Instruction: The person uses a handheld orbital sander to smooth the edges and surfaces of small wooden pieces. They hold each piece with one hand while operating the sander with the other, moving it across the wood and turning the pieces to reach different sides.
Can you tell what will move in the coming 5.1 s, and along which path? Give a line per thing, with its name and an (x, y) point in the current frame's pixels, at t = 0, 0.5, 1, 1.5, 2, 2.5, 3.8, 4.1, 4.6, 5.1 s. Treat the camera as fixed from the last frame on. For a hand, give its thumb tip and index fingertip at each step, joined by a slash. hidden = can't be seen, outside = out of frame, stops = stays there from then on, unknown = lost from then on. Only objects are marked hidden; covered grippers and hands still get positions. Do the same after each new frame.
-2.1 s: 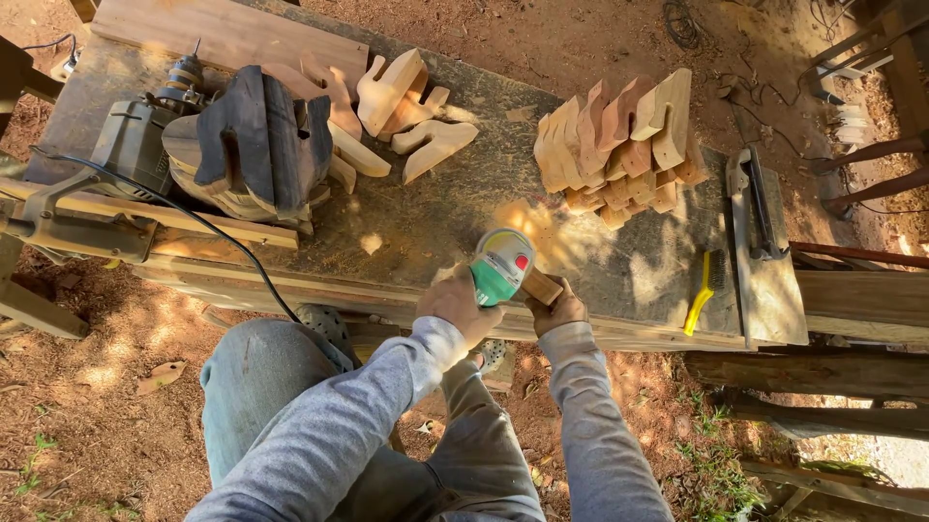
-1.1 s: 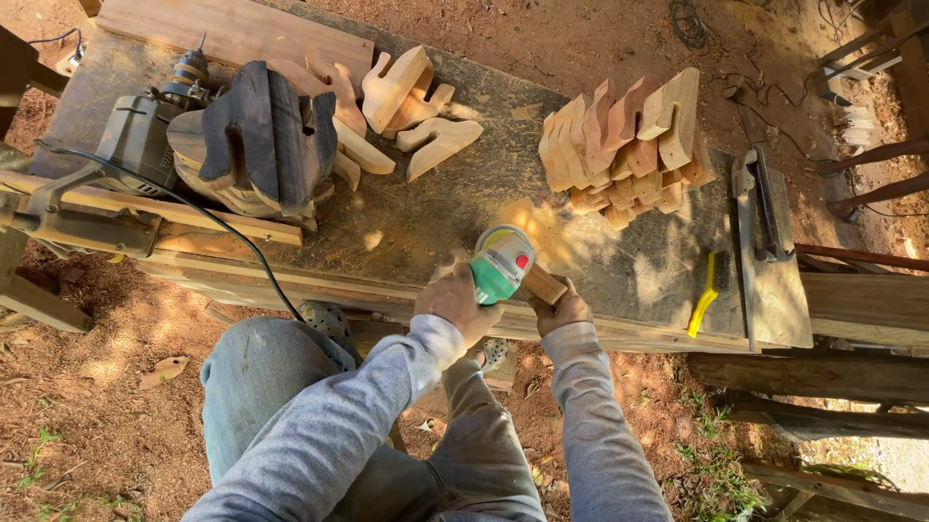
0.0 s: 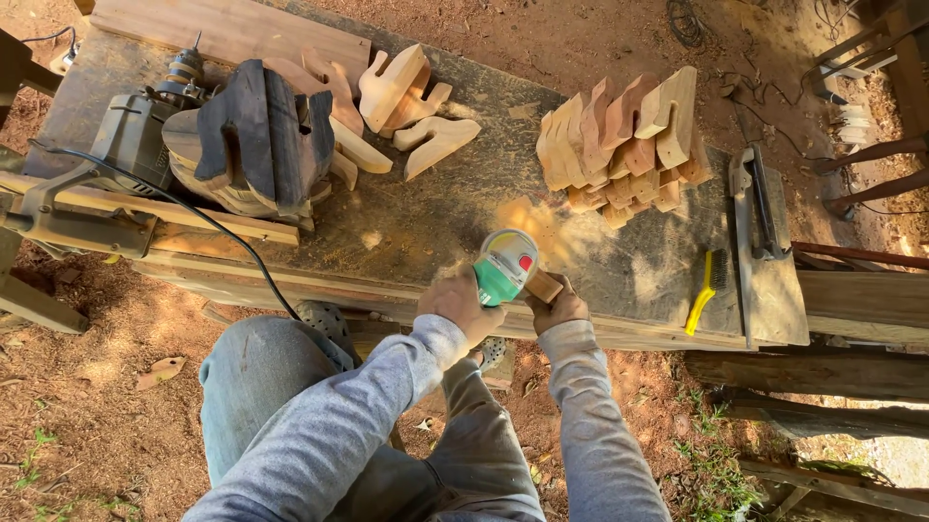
green and silver sander: (504, 270) (515, 280) (504, 273) (485, 261) (520, 282) (508, 273) (480, 259) (490, 267) (490, 268) (499, 292)
small shaped wooden piece: (540, 283) (510, 258) (542, 282) (530, 277) (507, 260) (540, 288) (525, 286) (527, 294) (518, 315) (514, 326)
left hand: (495, 314)/(472, 294) (517, 324)/(499, 308) (498, 317)/(474, 296) (484, 302)/(457, 286) (516, 320)/(499, 299) (502, 318)/(478, 293) (493, 300)/(467, 287) (506, 308)/(475, 294) (502, 308)/(467, 293) (499, 331)/(466, 310)
right hand: (527, 299)/(545, 278) (535, 294)/(550, 276) (529, 296)/(544, 276) (525, 302)/(545, 281) (526, 296)/(543, 280) (525, 302)/(540, 281) (517, 309)/(540, 289) (513, 310)/(534, 292) (514, 347)/(530, 332) (507, 346)/(524, 323)

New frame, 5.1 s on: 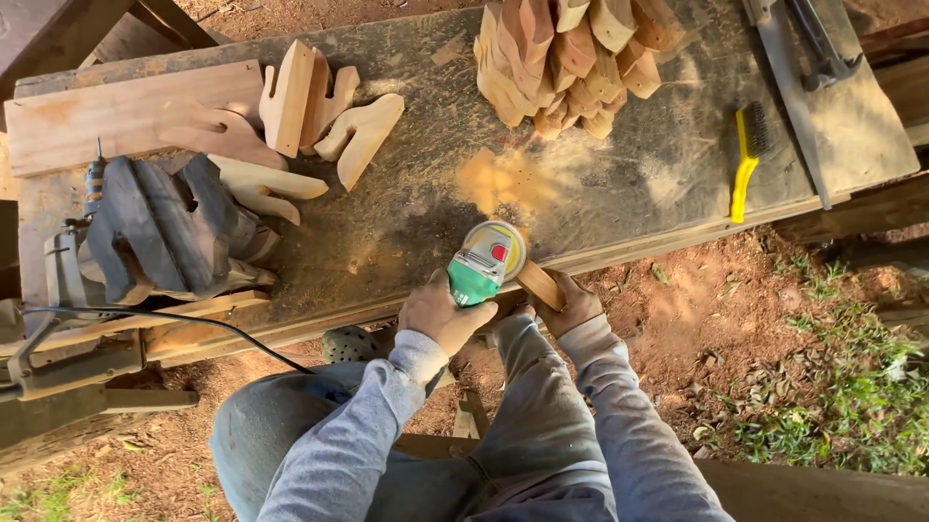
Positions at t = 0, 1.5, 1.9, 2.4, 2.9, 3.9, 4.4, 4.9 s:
green and silver sander: (482, 265) (479, 272) (485, 279) (464, 268) (490, 282) (454, 260) (444, 254) (471, 252)
small shaped wooden piece: (534, 278) (528, 283) (528, 283) (517, 275) (532, 287) (512, 274) (498, 289) (513, 280)
left hand: (493, 308)/(458, 297) (486, 312)/(452, 299) (490, 315)/(457, 304) (472, 310)/(433, 297) (492, 324)/(458, 306) (462, 304)/(426, 291) (459, 297)/(421, 288) (472, 299)/(434, 283)
right hand: (535, 302)/(544, 271) (528, 304)/(538, 274) (526, 305)/(536, 275) (526, 305)/(536, 275) (525, 304)/(535, 276) (524, 308)/(534, 279) (524, 321)/(530, 292) (516, 314)/(528, 291)

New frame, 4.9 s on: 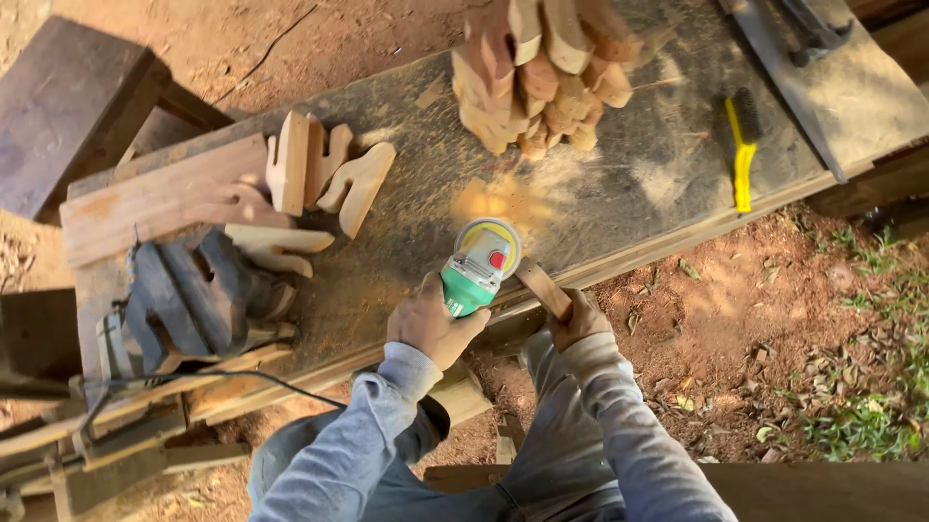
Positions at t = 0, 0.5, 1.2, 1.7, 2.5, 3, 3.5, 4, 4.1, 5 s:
green and silver sander: (478, 268) (516, 272) (504, 260) (502, 266) (503, 272) (494, 271) (502, 275) (508, 274) stops
small shaped wooden piece: (540, 284) (541, 295) (530, 292) (533, 296) (537, 306) stops
left hand: (482, 314)/(447, 301) (510, 314)/(480, 288) (502, 303)/(470, 285) (507, 309)/(471, 295) (519, 312)/(487, 300) (511, 315)/(482, 302) (516, 321)/(487, 308) (520, 320)/(493, 307) (522, 319)/(495, 305) (515, 320)/(478, 302)
right hand: (547, 318)/(557, 294) (542, 321)/(550, 289) (538, 324)/(543, 292) (535, 320)/(544, 290) (524, 320)/(536, 291) (525, 321)/(538, 293) (523, 318)/(538, 289) (528, 315)/(541, 288) (529, 315)/(541, 289) (548, 334)/(549, 301)

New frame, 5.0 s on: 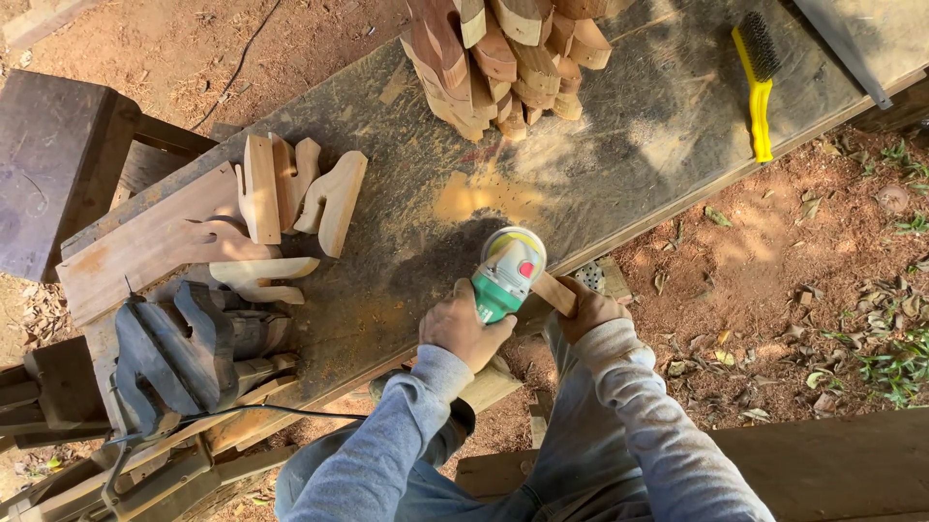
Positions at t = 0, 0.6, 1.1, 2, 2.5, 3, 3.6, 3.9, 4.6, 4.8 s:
green and silver sander: (505, 276) (482, 261) (511, 289) (484, 269) (474, 267) (452, 252) (496, 272) (510, 277) (489, 263) (488, 261)
left hand: (512, 321)/(474, 306) (501, 303)/(469, 293) (511, 337)/(477, 319) (498, 314)/(466, 303) (495, 310)/(465, 301) (481, 296)/(448, 282) (513, 320)/(482, 301) (513, 325)/(481, 310) (510, 305)/(478, 293) (499, 304)/(466, 296)
right hand: (563, 319)/(561, 284) (558, 314)/(558, 279) (564, 318)/(561, 283) (557, 312)/(558, 277) (551, 312)/(555, 277) (555, 314)/(568, 294) (554, 293)/(566, 262) stops

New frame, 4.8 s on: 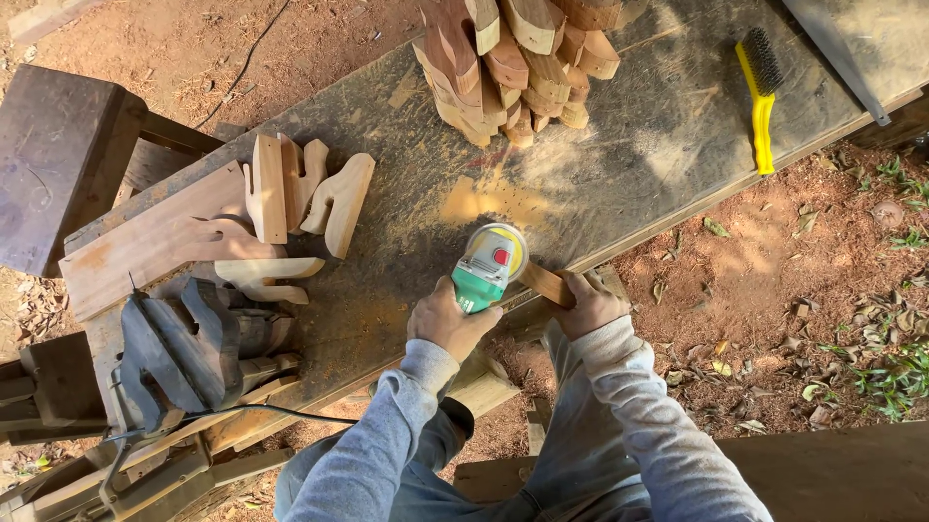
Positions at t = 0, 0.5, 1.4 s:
left hand: (498, 311)/(465, 303) (512, 325)/(482, 311) (493, 317)/(457, 309)

